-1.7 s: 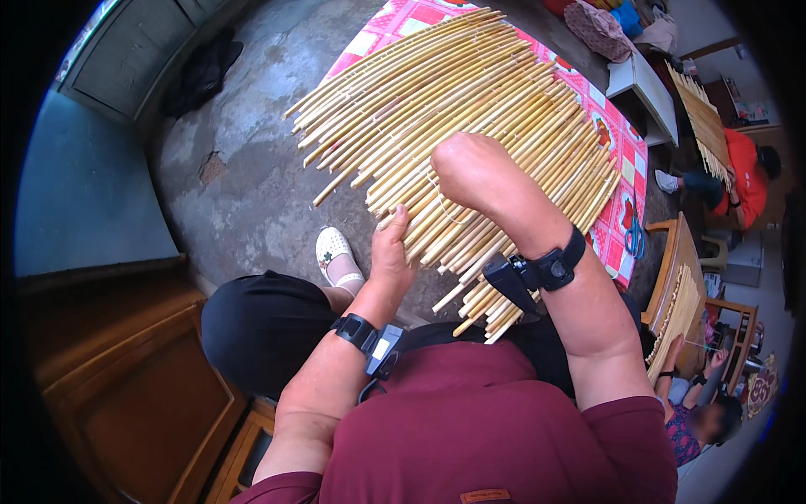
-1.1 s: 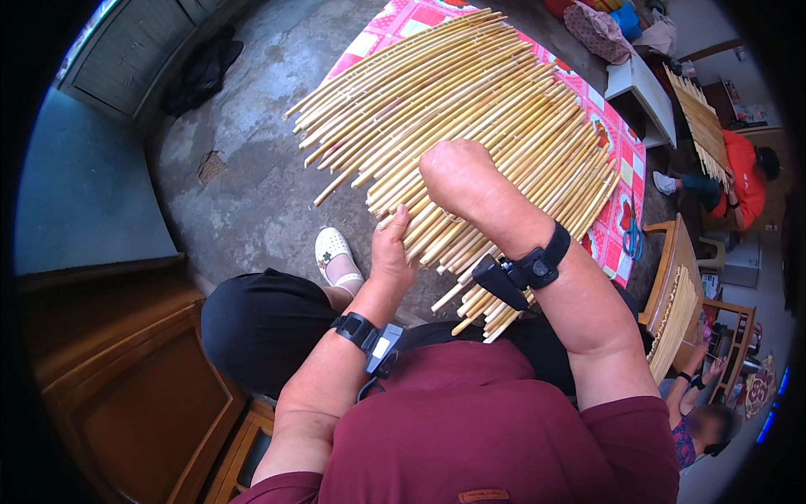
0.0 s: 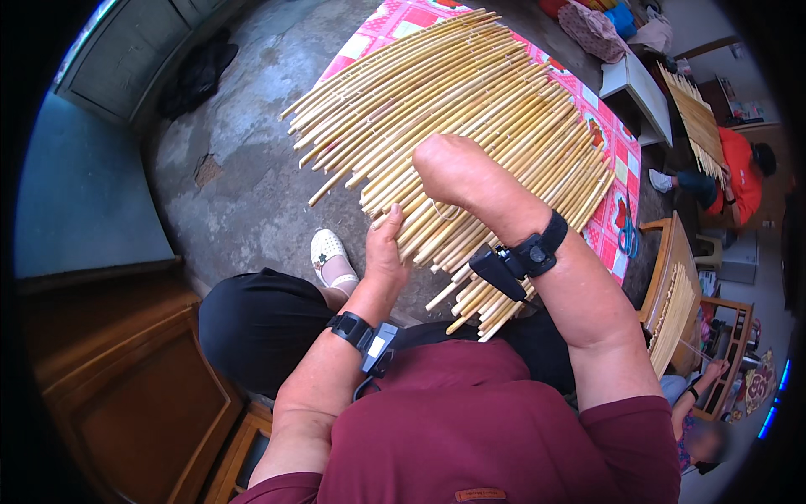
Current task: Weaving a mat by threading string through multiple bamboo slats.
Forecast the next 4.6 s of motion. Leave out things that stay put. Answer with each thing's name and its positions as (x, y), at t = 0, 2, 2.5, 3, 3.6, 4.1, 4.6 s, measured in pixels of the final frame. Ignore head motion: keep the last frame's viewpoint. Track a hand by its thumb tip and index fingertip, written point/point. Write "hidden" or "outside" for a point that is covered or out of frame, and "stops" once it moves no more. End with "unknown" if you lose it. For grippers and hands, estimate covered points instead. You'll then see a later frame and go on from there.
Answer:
bamboo slat mat: (461, 139) (483, 131) stops
needle with white string: (436, 207) (485, 271) (507, 215) (508, 215) (512, 215) (533, 213) (504, 214)
left hand: (395, 200)/(407, 193) (486, 251)/(501, 236) (489, 234)/(504, 211) (490, 234)/(508, 211) (486, 232)/(509, 210) (489, 231)/(508, 210) (485, 233)/(502, 210)
right hand: (434, 171)/(431, 171) (474, 307)/(468, 302) (512, 218)/(519, 217) (514, 213)/(519, 215) (518, 212)/(523, 215) (547, 209)/(552, 205) (510, 215)/(519, 214)

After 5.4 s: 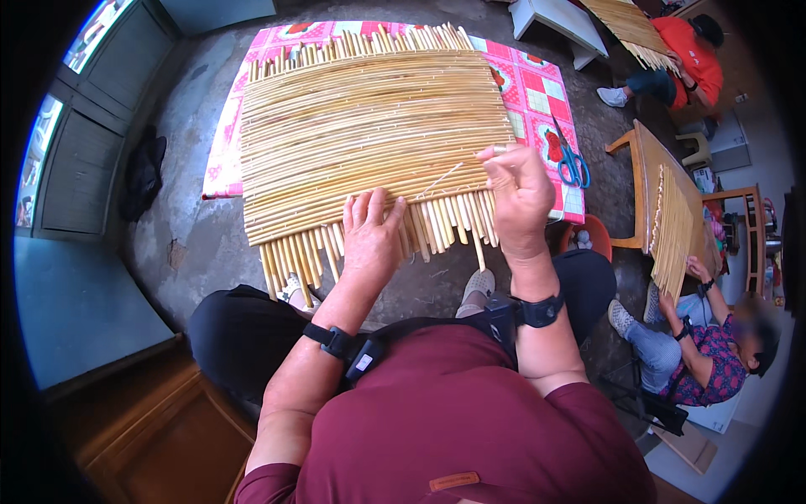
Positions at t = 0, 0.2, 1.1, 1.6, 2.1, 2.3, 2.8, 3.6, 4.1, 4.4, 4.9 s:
needle with white string: (456, 169) (454, 196) (430, 198) (438, 189) (434, 198) (438, 196) (456, 194) (420, 199) (416, 199) stops
right hand: (481, 159)/(489, 165) (485, 168)/(484, 169) (441, 204)/(446, 211) (452, 201)/(450, 206) (449, 215)/(450, 220) (455, 213)/(456, 218) (469, 201)/(469, 203) (435, 190)/(437, 192) (428, 186)/(429, 191) stops

